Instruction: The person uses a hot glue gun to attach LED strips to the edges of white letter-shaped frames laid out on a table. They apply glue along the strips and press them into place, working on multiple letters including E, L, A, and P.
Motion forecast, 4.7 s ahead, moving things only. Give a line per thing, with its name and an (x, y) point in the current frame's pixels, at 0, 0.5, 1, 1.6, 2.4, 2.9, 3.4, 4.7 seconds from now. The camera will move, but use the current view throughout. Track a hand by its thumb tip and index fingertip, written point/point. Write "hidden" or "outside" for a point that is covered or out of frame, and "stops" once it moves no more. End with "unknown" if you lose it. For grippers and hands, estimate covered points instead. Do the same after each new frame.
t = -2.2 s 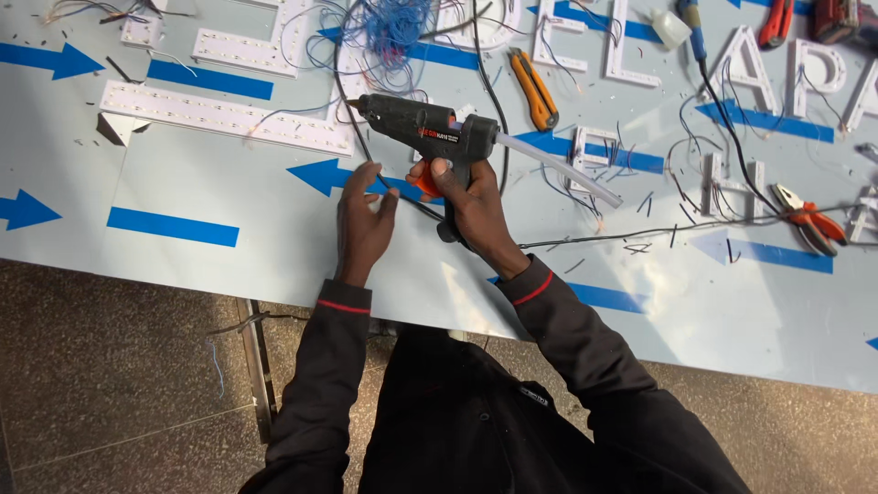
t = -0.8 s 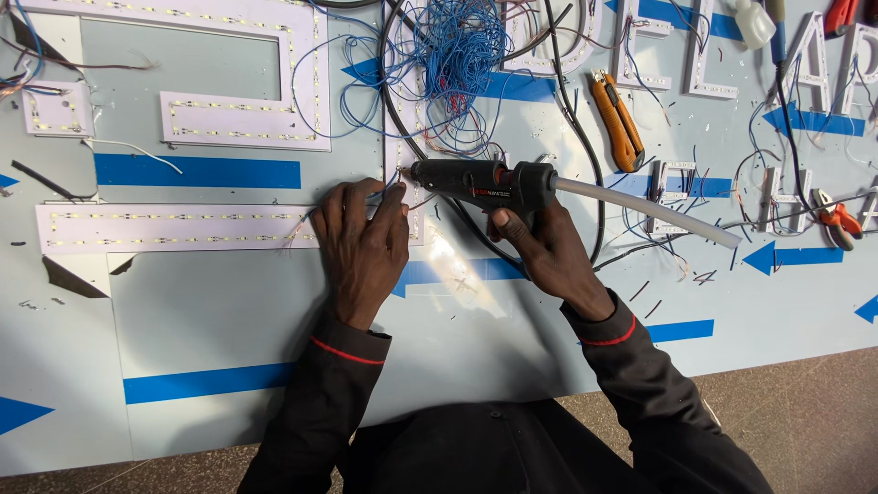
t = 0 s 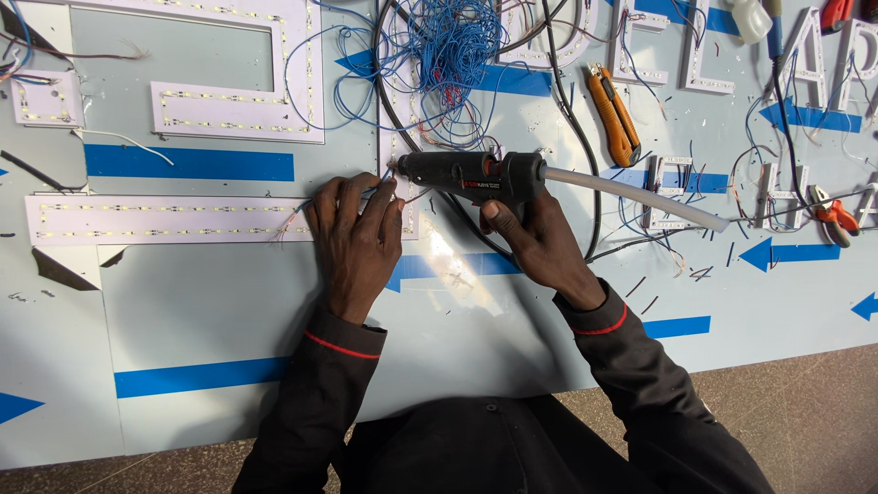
black hot glue gun: (480, 174) (480, 174) (483, 175) (481, 178) (393, 97) (105, 30) stops
left hand: (396, 196)/(394, 183) (397, 195)/(395, 185) (397, 197)/(395, 185) (397, 196)/(392, 188) (99, 135)/(100, 119) outside outside outside
right hand: (491, 198)/(485, 186) (490, 203)/(487, 193) (493, 200)/(489, 191) (493, 203)/(488, 195) (405, 131)/(391, 110) (125, 61)/(137, 46) (120, 66)/(137, 35) (124, 77)/(142, 39)

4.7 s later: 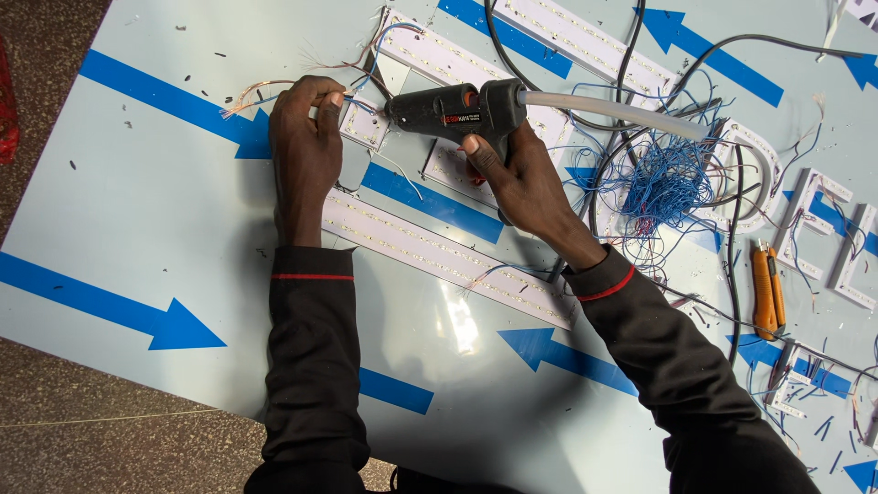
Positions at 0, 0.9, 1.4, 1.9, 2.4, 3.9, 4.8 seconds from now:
black hot glue gun: (462, 110) (457, 115) (465, 113) (430, 116) (424, 118) (453, 144) (454, 121)
left hand: (331, 96)/(343, 94) (331, 100)/(343, 94) (316, 97)/(317, 82) (323, 129)/(331, 119) (323, 128)/(330, 117) (329, 122)/(331, 115) (328, 121)/(331, 114)
right hand: (469, 143)/(471, 117) (462, 153)/(467, 119) (476, 153)/(474, 108) (438, 148)/(444, 120) (433, 152)/(440, 126) (457, 181)/(467, 153) (465, 155)/(461, 122)

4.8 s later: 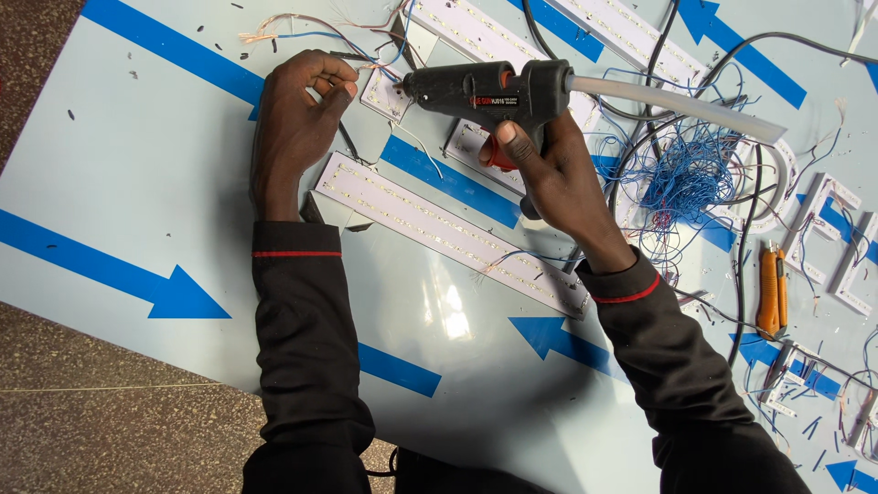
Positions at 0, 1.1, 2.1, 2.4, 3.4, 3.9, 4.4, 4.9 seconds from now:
black hot glue gun: (494, 93) (498, 106) (489, 113) (496, 104) (482, 87) (483, 84) (483, 89) (488, 90)
left hand: (352, 87)/(355, 80) (353, 86)/(355, 76) (354, 85)/(355, 77) (337, 83)/(363, 21) (365, 68)/(375, 59) stops
right hand: (504, 130)/(498, 96) (505, 141)/(501, 111) (491, 148)/(500, 129) (502, 143)/(509, 108) (484, 121)/(487, 98) (485, 119)/(491, 97) (486, 124)/(490, 95) (489, 127)/(497, 101)

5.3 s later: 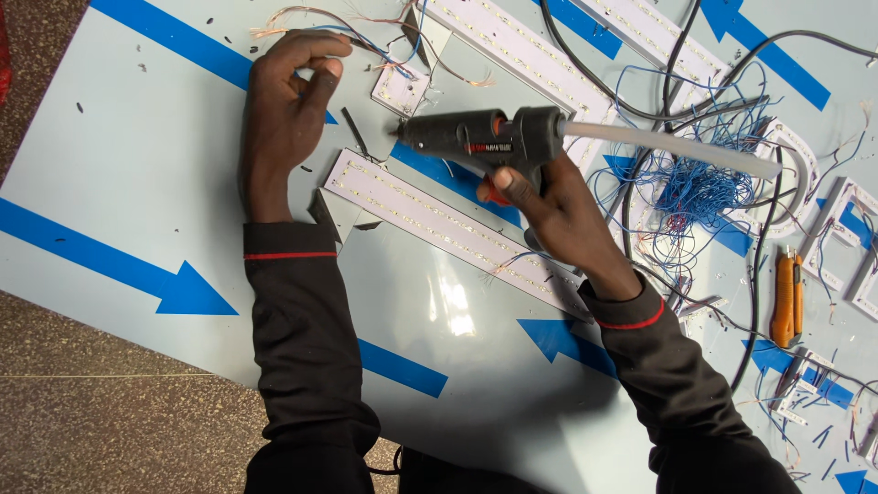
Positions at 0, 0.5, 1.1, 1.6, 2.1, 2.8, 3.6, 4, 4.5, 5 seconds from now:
black hot glue gun: (490, 139) (454, 167) (438, 188) (486, 173) (567, 243) (606, 272) (641, 315) (686, 353) (670, 357) (681, 339)
left hand: (339, 62)/(350, 50) (336, 66)/(349, 65) (342, 65)/(352, 65) (343, 68)/(353, 68) (341, 70)/(355, 65) (335, 68)/(352, 61) (320, 61)/(332, 59) (430, 80)/(426, 89) (584, 263)/(590, 260) (582, 272)/(592, 269)
right hand: (501, 178)/(489, 143) (463, 199)/(458, 184) (450, 221)/(450, 225) (492, 213)/(485, 187) (577, 272)/(565, 264) (620, 305)/(585, 298) (648, 344)/(634, 355) (696, 381)/(671, 369) (680, 382)/(672, 367) (684, 360)/(677, 346)

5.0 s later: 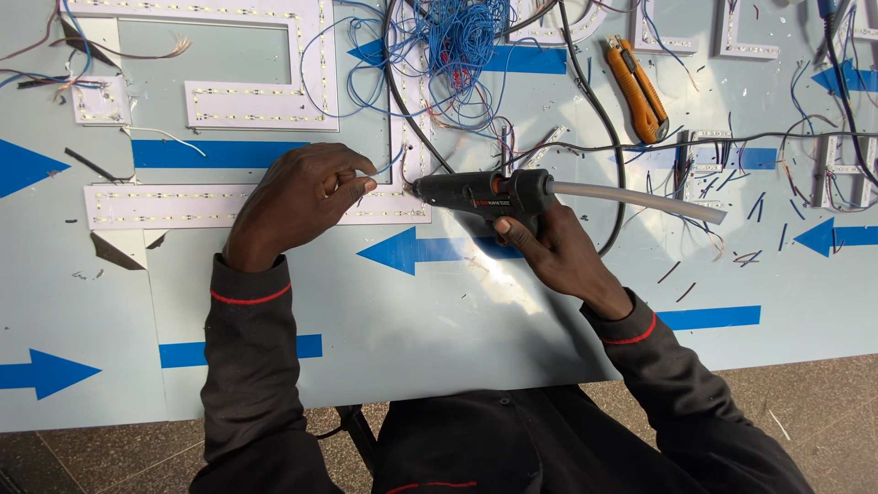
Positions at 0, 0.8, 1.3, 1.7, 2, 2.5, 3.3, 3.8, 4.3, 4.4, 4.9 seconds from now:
black hot glue gun: (491, 193) (504, 203) (512, 202) (517, 190) (561, 150) (658, 140) (850, 115) (588, 51) (490, 40) (493, 42) (508, 32)
tangled bundle of blue wire: (461, 38) (461, 38) (461, 38) (461, 38) (461, 38) (496, 4) outside outside stops
left hand: (363, 181)/(377, 172) (357, 175)/(372, 166) (354, 169)/(369, 162) (344, 144)/(356, 137) (423, 74)/(396, 12) (456, 47)/outside (613, 39)/outside (372, 158)/(412, 143) (267, 126)/(278, 106) (260, 116)/(272, 98) (223, 123)/(230, 108)
right hand: (500, 213)/(496, 202) (515, 230)/(513, 217) (521, 224)/(518, 213) (526, 218)/(511, 203) (575, 183)/(531, 171) (676, 177)/(624, 152) (862, 167)/(791, 146) (605, 88)/(589, 78) (486, 68)/(496, 76) (490, 72)/(499, 82) (509, 56)/(511, 52)

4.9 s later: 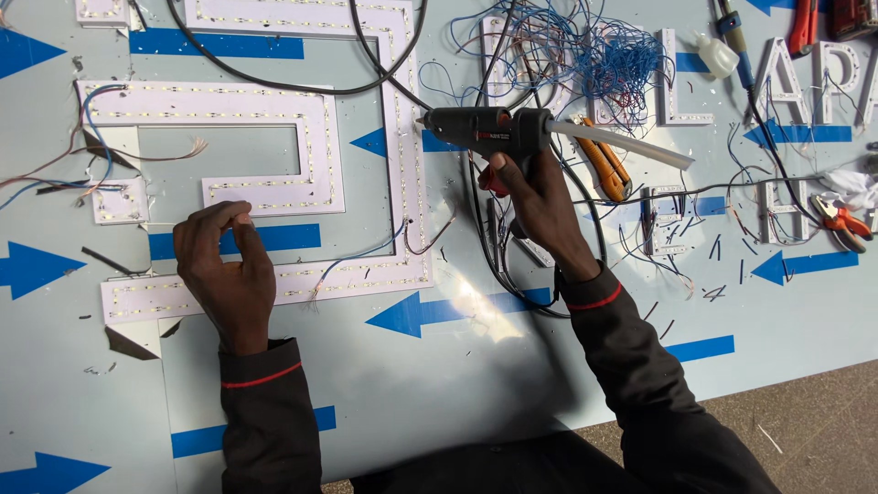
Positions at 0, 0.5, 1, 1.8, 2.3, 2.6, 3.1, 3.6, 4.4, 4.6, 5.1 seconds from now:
black hot glue gun: (492, 130) (487, 116) (507, 82) (476, 10) (458, 14) (453, 18) (449, 16) outside outside outside outside
left hand: (240, 217)/(247, 204) (243, 219)/(250, 208) (281, 183)/(286, 176) (367, 65)/(371, 51) (364, 68)/(373, 52) (362, 69)/(373, 61) (360, 73)/(377, 62) (357, 80)/(371, 56) (367, 214)/(364, 188) (267, 246)/(262, 226) (154, 230)/(158, 218)
right hand: (496, 150)/(495, 144) (489, 139)/(494, 138) (508, 106)/(502, 98) (477, 36)/(484, 18) (466, 35)/(468, 25) (460, 43)/(464, 29) (455, 43)/(462, 25) (431, 10)/outside (365, 13)/outside (355, 13)/outside (344, 5)/outside

